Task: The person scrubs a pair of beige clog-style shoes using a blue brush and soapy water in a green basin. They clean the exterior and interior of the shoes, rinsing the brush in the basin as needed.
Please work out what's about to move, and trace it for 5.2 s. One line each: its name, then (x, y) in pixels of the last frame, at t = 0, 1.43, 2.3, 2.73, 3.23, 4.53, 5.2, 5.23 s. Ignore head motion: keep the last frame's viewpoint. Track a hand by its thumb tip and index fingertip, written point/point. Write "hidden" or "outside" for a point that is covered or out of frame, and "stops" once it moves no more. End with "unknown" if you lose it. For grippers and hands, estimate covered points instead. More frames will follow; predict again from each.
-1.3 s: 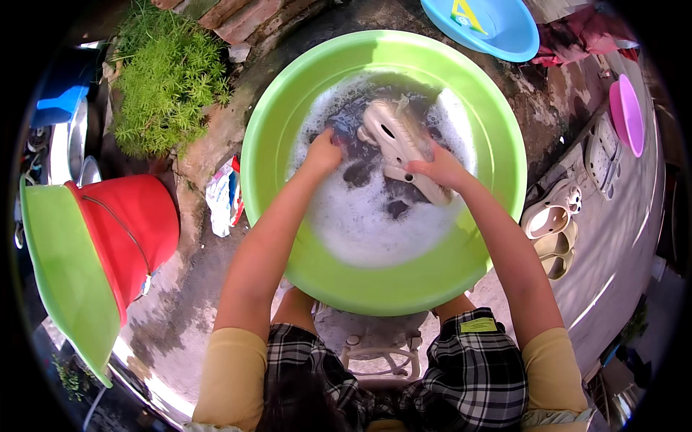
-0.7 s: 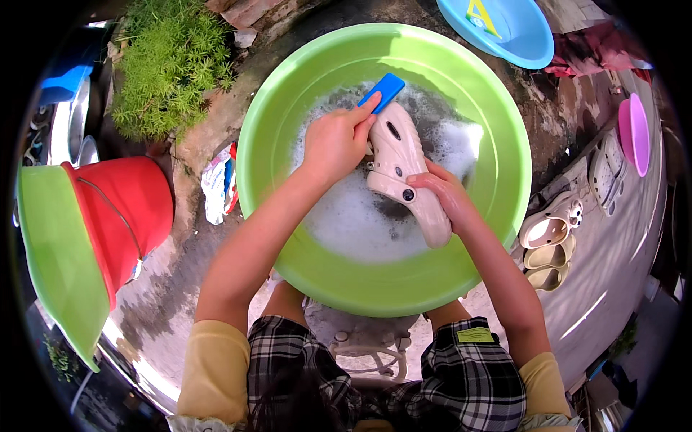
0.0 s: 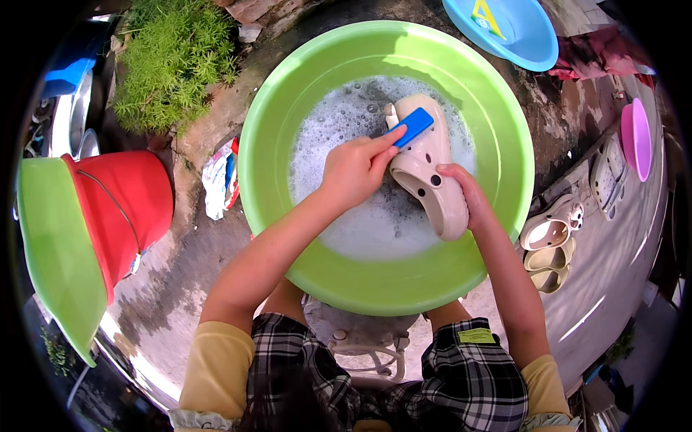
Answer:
beige clog with cartoon dog face: (428, 165) (419, 189) (417, 177) (401, 187) (381, 191) (380, 204) (372, 211) (370, 211)
blue scrub brush with red handle: (407, 130) (363, 100) (373, 107) (298, 121) (218, 238) hidden (226, 250) (225, 251)
left hand: (391, 147)/(396, 126) (385, 170)/(364, 105) (397, 160)/(374, 119) (273, 162)/(284, 152) (216, 255)/(210, 250) (226, 196)/(221, 194) (221, 266)/(228, 268) (221, 269)/(228, 270)
right hand: (443, 164)/(428, 166) (465, 166)/(399, 190) (456, 165)/(453, 165) (431, 181)/(420, 190) (415, 181)/(401, 184) (417, 188)/(401, 193) (401, 186)/(376, 193) (399, 188)/(376, 193)

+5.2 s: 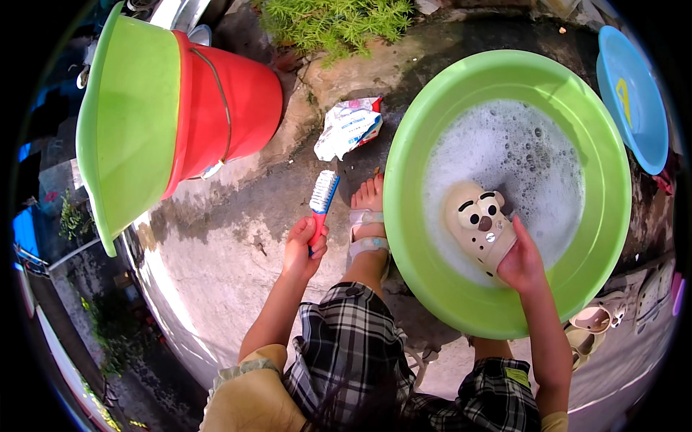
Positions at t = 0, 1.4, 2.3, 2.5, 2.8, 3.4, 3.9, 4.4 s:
beige clog with cartoon dog face: (481, 227) (652, 348) hidden hidden hidden hidden hidden hidden

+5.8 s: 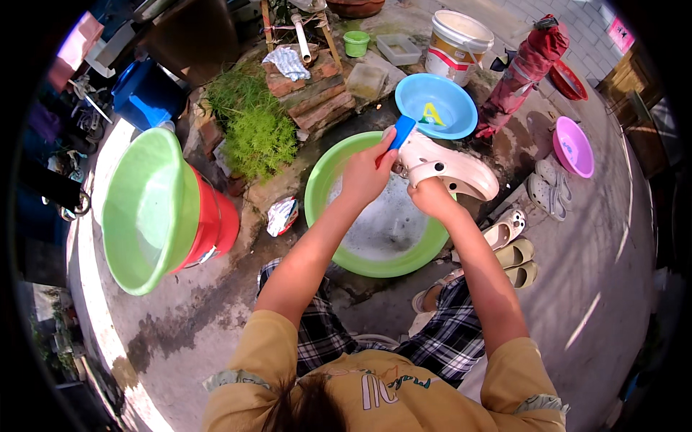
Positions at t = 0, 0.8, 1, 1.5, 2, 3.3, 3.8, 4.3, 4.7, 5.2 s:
beige clog with cartoon dog face: (443, 167) (436, 161) (439, 160) (438, 155) (437, 157) (434, 155) (425, 147) (420, 181) (427, 156) (429, 160)
blue scrub brush with red handle: (399, 136) (411, 137) (410, 142) (379, 126) (424, 151) (382, 126) (358, 115) (404, 129) (405, 138) (400, 136)
left hand: (401, 161)/(401, 138) (396, 157)/(396, 133) (399, 166)/(398, 141) (373, 147)/(371, 127) (405, 168)/(407, 143) (385, 150)/(382, 126) (363, 131)/(354, 118) (390, 148)/(387, 124) (397, 160)/(389, 135) (391, 156)/(384, 129)
right hand: (415, 185)/(403, 151) (411, 182)/(396, 154) (413, 182)/(398, 152) (410, 175)/(394, 144) (408, 181)/(393, 148) (406, 176)/(404, 157) (413, 160)/(407, 147) (419, 142)/(395, 147) (423, 149)/(418, 133) (410, 162)/(405, 144)

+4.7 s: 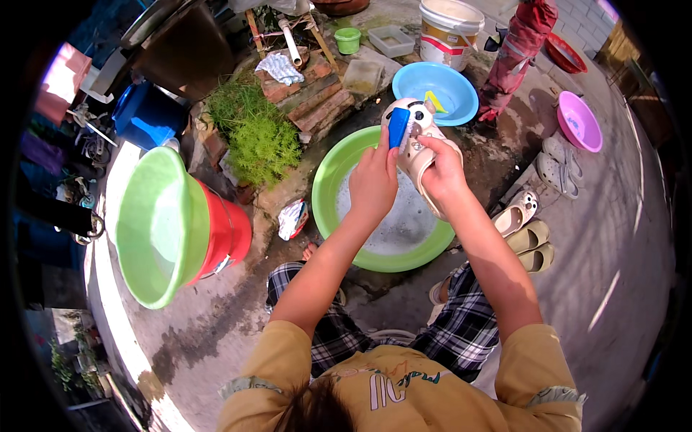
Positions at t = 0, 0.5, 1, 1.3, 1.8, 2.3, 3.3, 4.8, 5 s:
beige clog with cartoon dog face: (424, 146) (426, 150) (429, 148) (443, 152) (447, 153) (445, 152) (432, 141) (437, 156) (449, 150)
blue scrub brush with red handle: (398, 130) (393, 128) (385, 133) (400, 142) (400, 134) (406, 146) (358, 115) (387, 123) (405, 141)
left hand: (392, 153)/(382, 129) (386, 149)/(376, 124) (387, 155)/(376, 132) (398, 163)/(392, 136) (399, 160)/(397, 135) (399, 167)/(400, 143) (377, 134)/(369, 130) (395, 148)/(384, 124) (401, 160)/(393, 138)
right hand: (418, 139)/(412, 124) (406, 153)/(400, 136) (412, 139)/(407, 131) (410, 143)/(413, 136) (410, 153)/(413, 148) (411, 150)/(411, 140) (410, 143)/(412, 134) (412, 148)/(417, 146) (424, 139)/(427, 137)

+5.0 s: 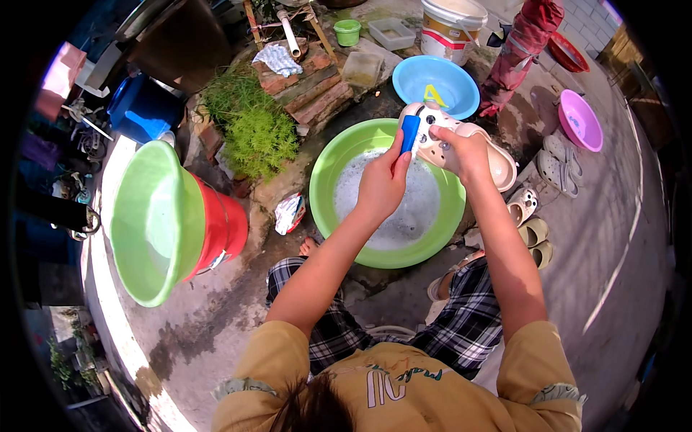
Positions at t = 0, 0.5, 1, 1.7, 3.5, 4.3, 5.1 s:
beige clog with cartoon dog face: (454, 145) (449, 145) (448, 145) (449, 145) (444, 140) (443, 129) (424, 141)
blue scrub brush with red handle: (409, 135) (413, 128) (395, 120) (416, 129) (416, 129) (429, 142) (421, 134)
left hand: (404, 154)/(397, 131) (407, 153)/(406, 124) (395, 144)/(388, 117) (412, 155)/(410, 126) (414, 155)/(405, 121) (418, 166)/(422, 139) (416, 159)/(415, 134)
right hand: (429, 133)/(431, 131) (409, 151)/(422, 149) (414, 148)/(423, 139) (419, 148)/(422, 142) (454, 120)/(443, 112) (480, 113)/(447, 104) (464, 114)/(418, 113)

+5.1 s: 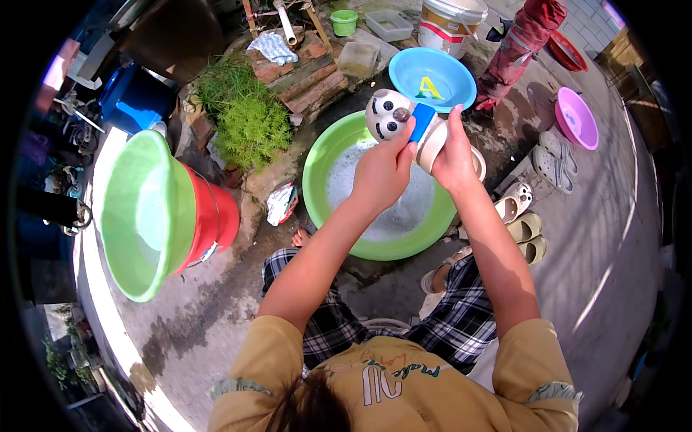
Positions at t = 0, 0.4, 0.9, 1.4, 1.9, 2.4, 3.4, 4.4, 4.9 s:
beige clog with cartoon dog face: (422, 132) (423, 122) (446, 119) (427, 129) (425, 144) (433, 139) (430, 144) (428, 142) (433, 120)
blue scrub brush with red handle: (419, 124) (431, 132) (444, 148) (440, 135) (419, 123) (428, 133) (422, 135) (428, 133) (412, 114)
left hand: (413, 149)/(412, 124) (421, 157)/(422, 130) (431, 170)/(435, 140) (428, 161)/(431, 131) (417, 150)/(416, 122) (414, 156)/(423, 129) (410, 159)/(414, 135) (414, 157)/(419, 129) (399, 134)/(402, 112)
right hand: (464, 105)/(416, 103) (476, 101)/(433, 94) (498, 111)/(455, 96) (480, 105)/(439, 98) (442, 112)/(404, 116) (407, 166)/(391, 146) (405, 175)/(392, 162) (405, 174)/(390, 160) (416, 152)/(393, 111)

